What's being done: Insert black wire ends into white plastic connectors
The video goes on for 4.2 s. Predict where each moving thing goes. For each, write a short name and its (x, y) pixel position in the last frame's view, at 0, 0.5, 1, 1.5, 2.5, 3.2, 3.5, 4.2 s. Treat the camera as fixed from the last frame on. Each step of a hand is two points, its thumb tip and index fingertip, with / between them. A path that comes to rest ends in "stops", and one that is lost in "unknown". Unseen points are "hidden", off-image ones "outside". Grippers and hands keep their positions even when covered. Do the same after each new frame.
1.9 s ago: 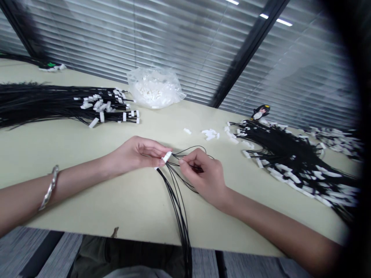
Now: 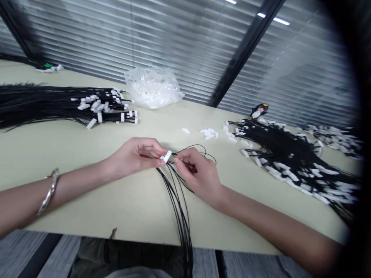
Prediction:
left hand: (166, 164)/(167, 156) (165, 167)/(166, 161) (166, 167)/(166, 161) (167, 168)/(173, 156) (165, 174)/(167, 162) (161, 169)/(161, 155) stops

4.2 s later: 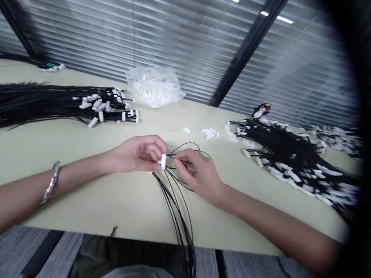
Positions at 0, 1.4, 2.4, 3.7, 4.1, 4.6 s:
left hand: (162, 170)/(166, 156) (164, 167)/(163, 154) (161, 168)/(162, 161) (158, 170)/(164, 166) (163, 166)/(167, 152) (162, 158)/(167, 150)
right hand: (178, 163)/(177, 161) (180, 163)/(178, 162) (179, 163)/(178, 163) (183, 160)/(177, 157) (180, 165)/(169, 159) (185, 169)/(176, 171)

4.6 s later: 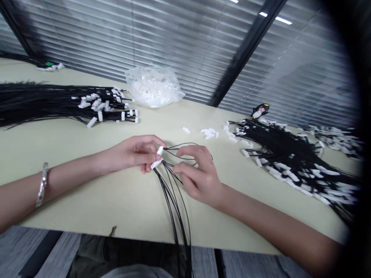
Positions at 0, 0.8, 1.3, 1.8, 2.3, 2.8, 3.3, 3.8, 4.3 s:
right hand: (184, 169)/(176, 171) (173, 176)/(163, 175) (170, 176)/(163, 172) (202, 136)/(199, 139) (212, 135)/(211, 132) (183, 170)/(177, 164) (182, 162)/(181, 160) (185, 162)/(185, 162) (182, 162)/(184, 164)

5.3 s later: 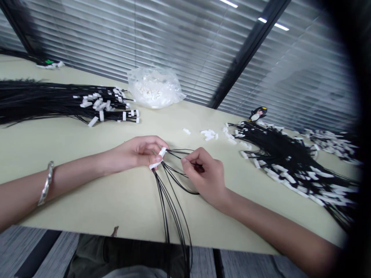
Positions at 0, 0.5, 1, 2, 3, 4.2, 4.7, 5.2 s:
left hand: (163, 159)/(168, 150) (162, 161)/(166, 153) (164, 163)/(168, 158) (165, 160)/(174, 150) (164, 154)/(169, 145) (165, 155)/(170, 147) (165, 153)/(168, 146) (164, 151)/(167, 144)
right hand: (185, 163)/(188, 165) (181, 165)/(182, 165) (178, 169)/(178, 166) (178, 166)/(178, 162) (174, 172)/(166, 167) (205, 137)/(201, 140) (203, 152)/(202, 149) (214, 135)/(205, 135)

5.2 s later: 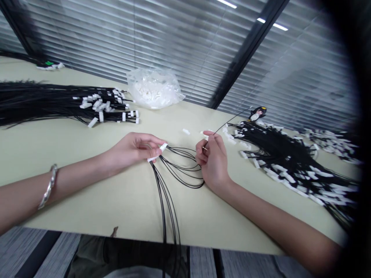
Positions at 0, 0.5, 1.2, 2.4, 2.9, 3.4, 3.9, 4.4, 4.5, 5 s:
right hand: (213, 135)/(204, 135) (200, 139)/(192, 139) (176, 174)/(169, 167) (180, 167)/(173, 162) (182, 165)/(175, 162) (180, 165)/(176, 162) (175, 168)/(169, 164) (181, 163)/(177, 161) (182, 161)/(177, 157) (185, 152)/(183, 148)

